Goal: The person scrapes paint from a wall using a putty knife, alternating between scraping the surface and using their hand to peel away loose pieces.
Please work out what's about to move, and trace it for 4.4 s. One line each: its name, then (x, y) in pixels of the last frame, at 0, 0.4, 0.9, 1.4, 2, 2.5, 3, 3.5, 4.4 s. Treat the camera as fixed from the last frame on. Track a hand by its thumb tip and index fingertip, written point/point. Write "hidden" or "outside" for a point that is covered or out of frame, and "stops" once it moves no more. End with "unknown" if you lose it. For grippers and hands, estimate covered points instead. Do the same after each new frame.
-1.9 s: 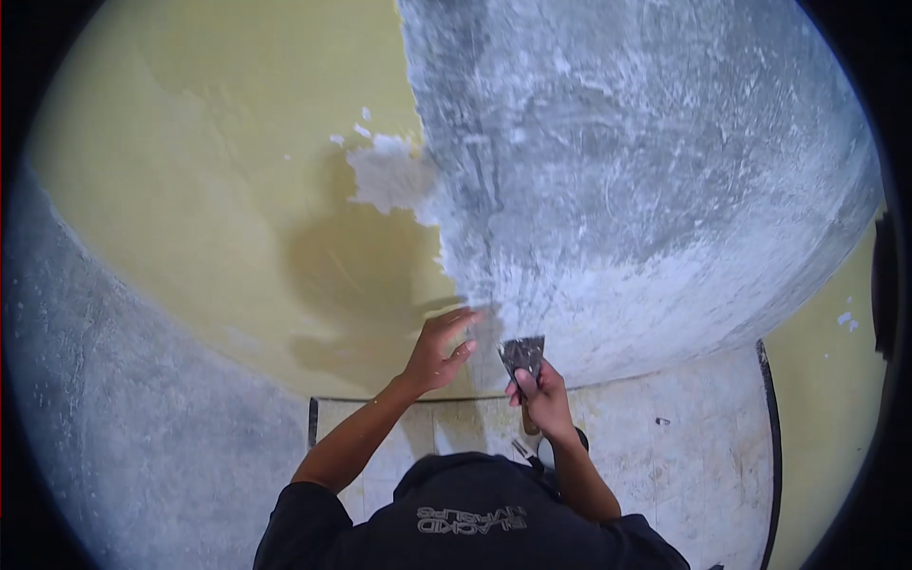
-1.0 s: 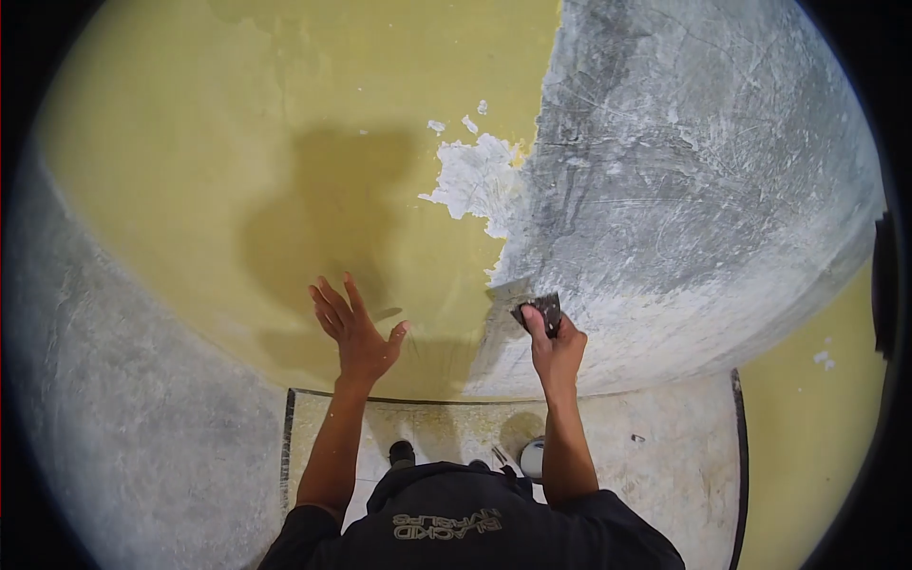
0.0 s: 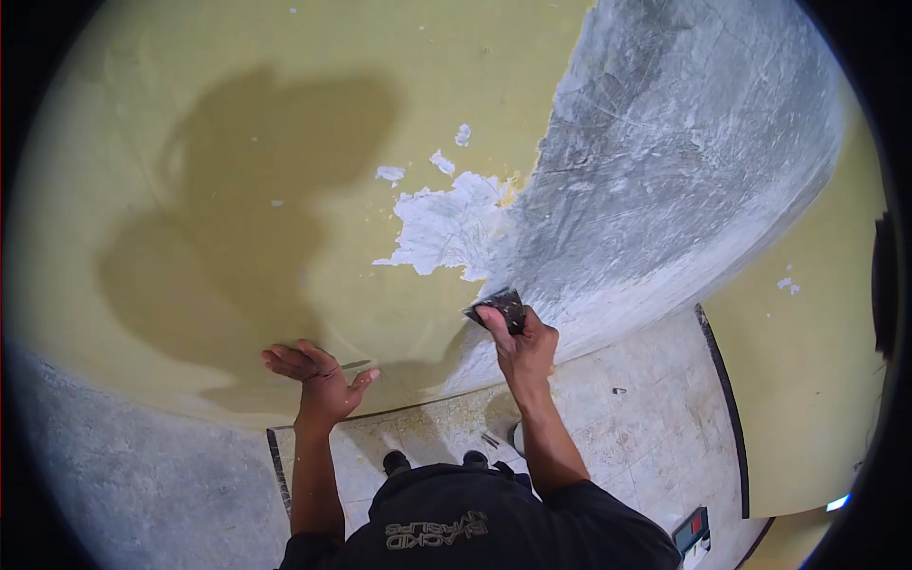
right hand: (484, 312)/(506, 322) (484, 307)/(504, 314) (485, 311)/(505, 321) (466, 304)/(483, 311) (478, 302)/(494, 311) (473, 301)/(500, 314) (492, 308)/(513, 320) (482, 298)/(508, 313) (489, 304)/(512, 314)

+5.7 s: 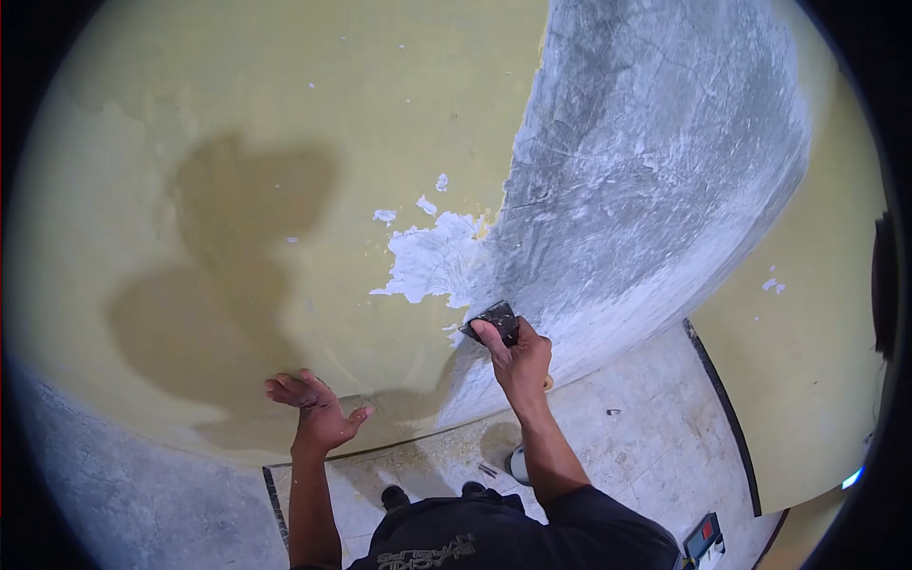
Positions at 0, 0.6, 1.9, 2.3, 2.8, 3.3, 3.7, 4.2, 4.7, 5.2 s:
putty knife with wooden handle: (502, 325) (479, 333) (477, 320) (525, 410) (539, 437) (514, 454) (532, 441) (556, 342) (559, 330) (565, 333)
left hand: (367, 405)/(296, 371) (366, 405)/(301, 371) (368, 403)/(303, 373) (467, 366)/(444, 309) (499, 422)/(503, 378) (471, 449)/(473, 448) (470, 448)/(465, 431) (293, 327)/(275, 307) (308, 331)/(285, 316) (311, 331)/(288, 319)
right hand: (478, 324)/(501, 336) (453, 331)/(475, 342) (449, 314)/(466, 324) (519, 422)/(516, 421) (540, 446)/(537, 443) (538, 479)/(522, 447) (502, 445)/(509, 438) (527, 323)/(540, 327) (513, 323)/(533, 323) (525, 319)/(542, 320)

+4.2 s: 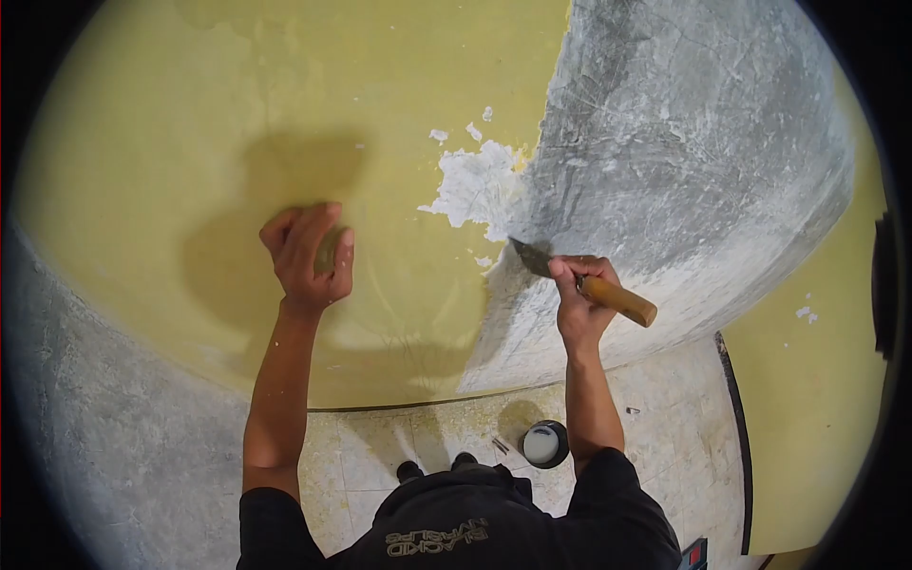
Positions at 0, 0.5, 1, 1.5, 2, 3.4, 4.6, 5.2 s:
putty knife with wooden handle: (580, 284) (584, 276) (589, 276) (567, 279) (571, 283) (546, 291) (574, 274) (564, 285)
left hand: (343, 232)/(332, 208) (356, 240)/(339, 217) (358, 240)/(341, 219) (359, 241)/(337, 222) (356, 243)/(335, 221) (354, 243)/(335, 221) (422, 250)/(398, 194) (434, 233)/(399, 175)
right hand: (555, 261)/(567, 267) (543, 262)/(561, 265) (553, 257)/(569, 262) (537, 263)/(557, 265) (538, 266)/(558, 271) (515, 278)/(532, 281) (546, 265)/(581, 260) (542, 270)/(568, 271)

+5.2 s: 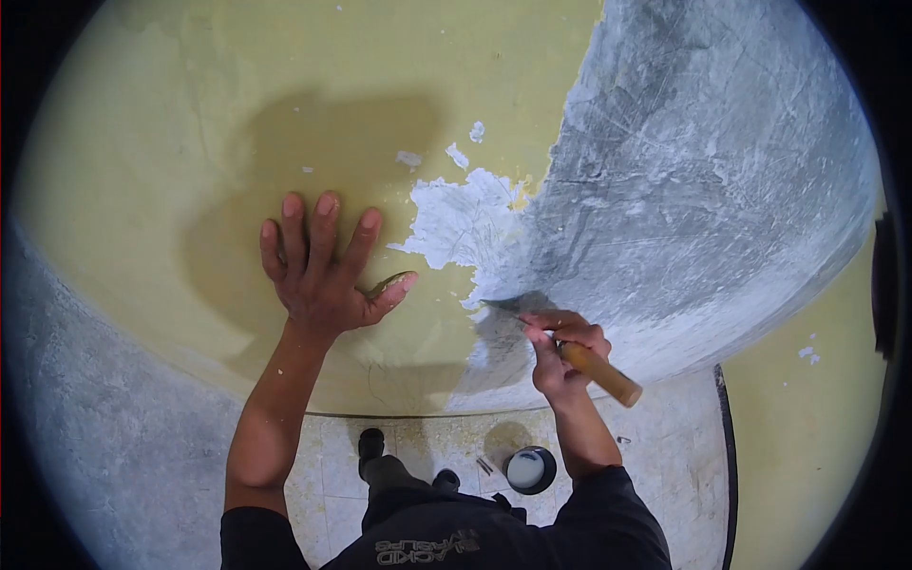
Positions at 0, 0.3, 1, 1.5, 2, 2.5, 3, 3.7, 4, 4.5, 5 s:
putty knife with wooden handle: (561, 348) (572, 349) (565, 350) (552, 364) (572, 360) (547, 365) (561, 361) (548, 356) (560, 349) (563, 343) (583, 343)
right hand: (537, 326)/(568, 331) (538, 326)/(567, 332) (530, 329)/(556, 334) (528, 339)/(559, 346) (521, 334)/(547, 340) (517, 337)/(549, 348) (510, 335)/(538, 345) (509, 335)/(535, 339) (529, 323)/(563, 332) (531, 310)/(563, 319) (543, 313)/(578, 324)

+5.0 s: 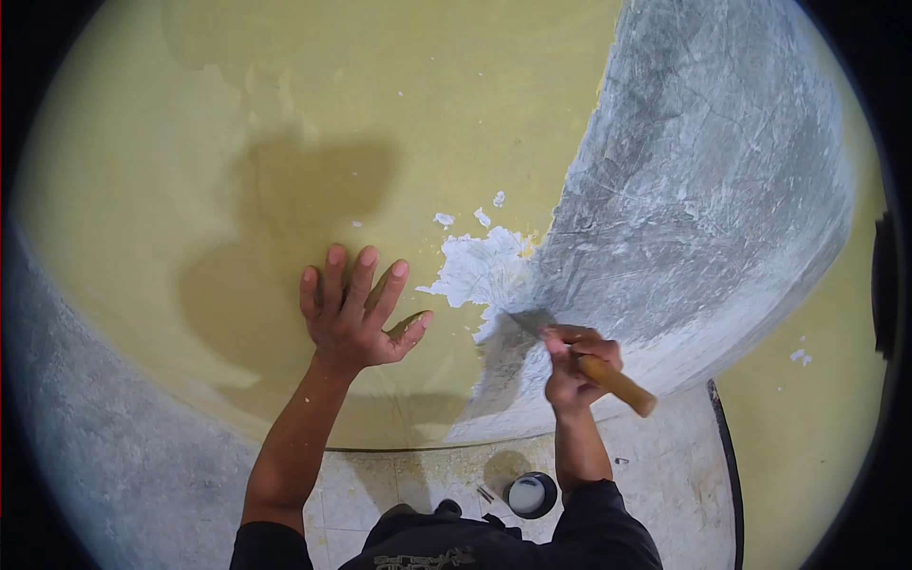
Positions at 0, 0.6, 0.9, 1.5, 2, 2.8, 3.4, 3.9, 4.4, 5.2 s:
putty knife with wooden handle: (581, 362) (554, 367) (564, 359) (577, 366) (545, 373) (548, 378) (528, 377) (561, 375) (587, 347) (564, 368)
right hand: (546, 339)/(576, 346) (522, 348)/(551, 351) (539, 343)/(571, 347) (538, 342)/(566, 351) (513, 348)/(544, 355) (525, 353)/(550, 358) (498, 362)/(521, 364) (523, 351)/(551, 356) (554, 326)/(585, 332) (526, 339)/(556, 347)

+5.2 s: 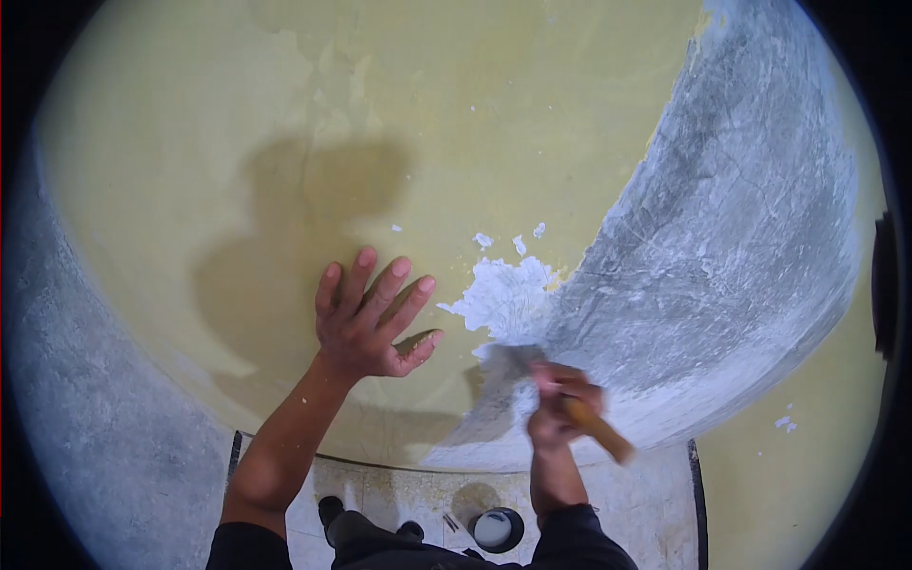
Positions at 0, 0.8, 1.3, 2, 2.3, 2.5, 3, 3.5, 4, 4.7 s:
putty knife with wooden handle: (569, 403) (539, 393) (560, 392) (507, 561) (486, 563) (506, 529) (618, 419) (576, 402) (560, 407) (545, 403)
left hand: (435, 330)/(419, 279) (434, 330)/(419, 277) (432, 329)/(419, 278) (453, 459)/(474, 444) (467, 424)/(501, 381) (435, 470)/(445, 408) (410, 406)/(345, 350) (401, 399)/(346, 349) stops
right hand: (535, 371)/(564, 382) (533, 371)/(561, 381) (527, 363)/(550, 377) (497, 551)/(504, 556) (470, 556)/(483, 560) (485, 522)/(499, 527) (596, 399)/(613, 405) (552, 373)/(572, 388) (537, 377)/(558, 390) (517, 374)/(544, 386)

